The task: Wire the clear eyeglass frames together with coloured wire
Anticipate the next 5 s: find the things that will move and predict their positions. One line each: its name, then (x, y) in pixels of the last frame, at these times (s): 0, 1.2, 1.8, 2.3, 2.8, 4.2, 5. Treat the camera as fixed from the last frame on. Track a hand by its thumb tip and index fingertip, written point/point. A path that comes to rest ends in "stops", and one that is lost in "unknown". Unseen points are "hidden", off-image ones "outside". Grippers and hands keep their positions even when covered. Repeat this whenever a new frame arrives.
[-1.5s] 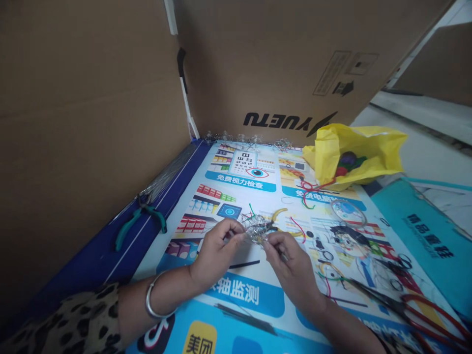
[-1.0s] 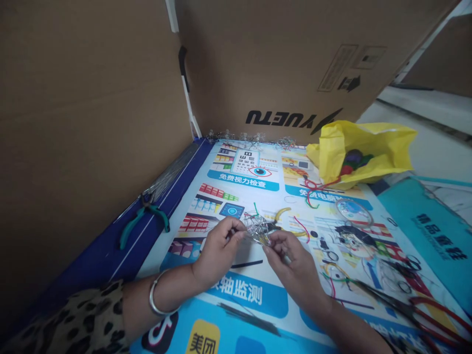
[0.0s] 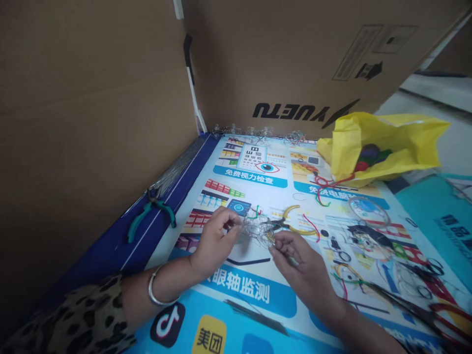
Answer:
right hand: (273, 248)/(273, 240) (272, 253)/(269, 242) (274, 250)/(273, 240) (275, 251)/(274, 246) (275, 253)/(273, 249) (282, 242)/(280, 231) (281, 242)/(279, 234)

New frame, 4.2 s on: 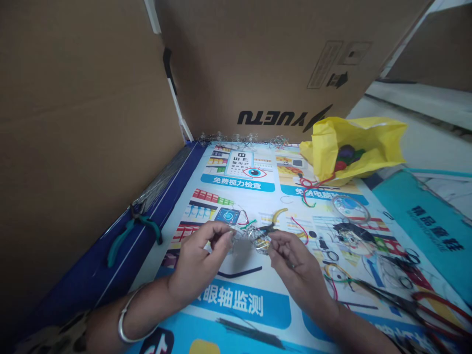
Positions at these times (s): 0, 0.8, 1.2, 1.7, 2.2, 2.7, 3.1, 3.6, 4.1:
clear wire-like frame bundle with green tie: (250, 234) (249, 240) (253, 241) (255, 238) (256, 240) (252, 245) (251, 248) stops
left hand: (229, 234)/(230, 237) (229, 240)/(233, 245) (233, 247)/(236, 254) (231, 244)/(232, 245) (234, 250)/(242, 247) (241, 251)/(239, 249) (238, 250)/(240, 248) (236, 252)/(249, 253) (240, 253)/(247, 257)
right hand: (271, 249)/(269, 237) (271, 249)/(268, 241) (271, 249)/(269, 241) (270, 248)/(268, 238) (270, 249)/(268, 237) (269, 260)/(263, 250) (267, 261)/(260, 251) (263, 265)/(258, 257) (263, 266)/(259, 253)

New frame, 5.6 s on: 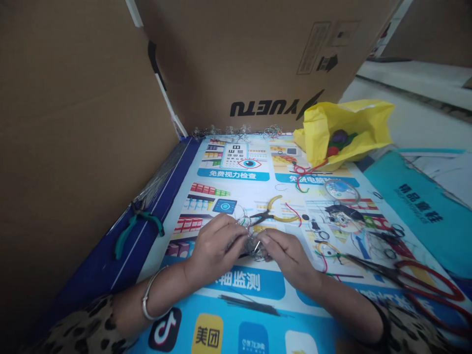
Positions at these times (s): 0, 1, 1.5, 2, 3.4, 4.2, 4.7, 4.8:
left hand: (242, 238)/(249, 234) (245, 226)/(250, 228) (245, 229)/(250, 230) (245, 231)/(250, 232) (247, 239)/(251, 240) (246, 222)/(252, 225) stops
right hand: (263, 236)/(268, 256) (266, 229)/(265, 242) (265, 229)/(262, 240) (266, 226)/(262, 237) (263, 231)/(259, 240) (261, 228)/(259, 238) stops

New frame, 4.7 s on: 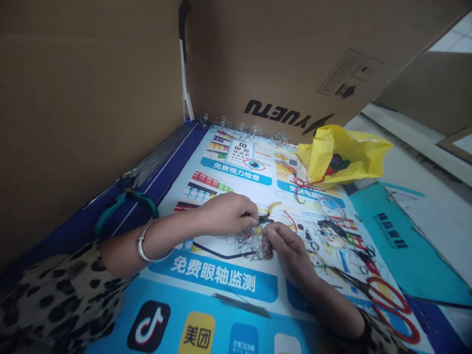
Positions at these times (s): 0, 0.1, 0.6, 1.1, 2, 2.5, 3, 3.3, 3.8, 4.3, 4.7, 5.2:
clear wire-like frame bundle with green tie: (254, 242) (254, 242) (250, 238) (258, 235) (264, 229) (265, 227) (269, 219) (264, 218) (264, 218) (267, 218) (268, 218) (268, 222)
left hand: (253, 221)/(254, 227) (254, 221)/(254, 226) (253, 219)/(252, 224) (255, 219)/(253, 225) (259, 220)/(254, 225) (257, 219)/(254, 225) (255, 224)/(257, 224) (255, 232)/(262, 227) (255, 236)/(263, 228) (254, 233)/(263, 229) (251, 233)/(260, 228) (252, 229)/(263, 223)
right hand: (269, 231)/(264, 238) (270, 231)/(266, 240) (259, 247)/(262, 229) (264, 239)/(269, 227) (271, 234)/(274, 223) (274, 230)/(275, 222) (282, 230)/(283, 224) (283, 232)/(282, 228) (283, 233)/(281, 231) stops

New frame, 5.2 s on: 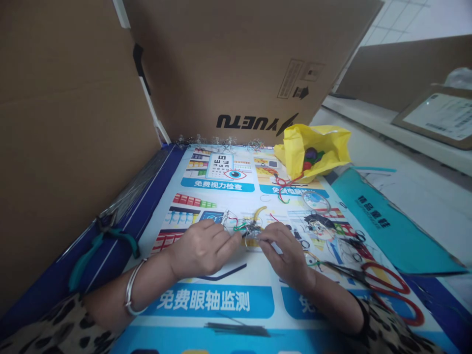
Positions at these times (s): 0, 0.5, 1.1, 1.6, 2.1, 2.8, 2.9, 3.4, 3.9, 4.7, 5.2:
left hand: (232, 244)/(241, 235) (233, 245)/(241, 234) (233, 237)/(240, 230) (238, 239)/(241, 228) stops

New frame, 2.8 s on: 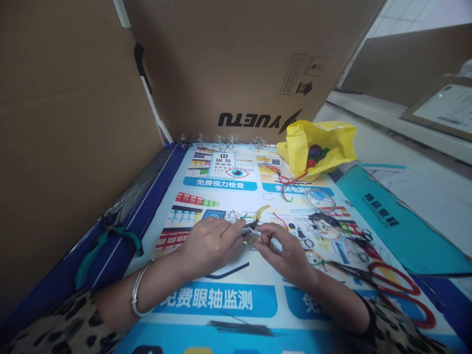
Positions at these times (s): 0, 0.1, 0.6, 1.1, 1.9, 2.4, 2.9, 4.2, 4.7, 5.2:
clear wire-like frame bundle with green tie: (250, 234) (250, 234) (248, 234) (246, 234) (248, 234) (249, 233) (250, 233) (243, 219) (252, 230) (252, 185)
left hand: (240, 238)/(245, 222) (240, 238)/(244, 222) (239, 240)/(244, 223) (238, 239)/(245, 224) (236, 238)/(244, 223) (237, 237)/(244, 224) (237, 237)/(244, 225) (244, 233)/(243, 234) (240, 224)/(234, 223) (242, 186)/(239, 193)
right hand: (258, 242)/(257, 231) (257, 243)/(257, 232) (259, 241)/(255, 244) (262, 243)/(253, 244) (262, 241)/(253, 244) (261, 241)/(257, 244) (263, 238)/(263, 245) (254, 231)/(251, 234) (268, 228)/(272, 225) (264, 190)/(266, 196)

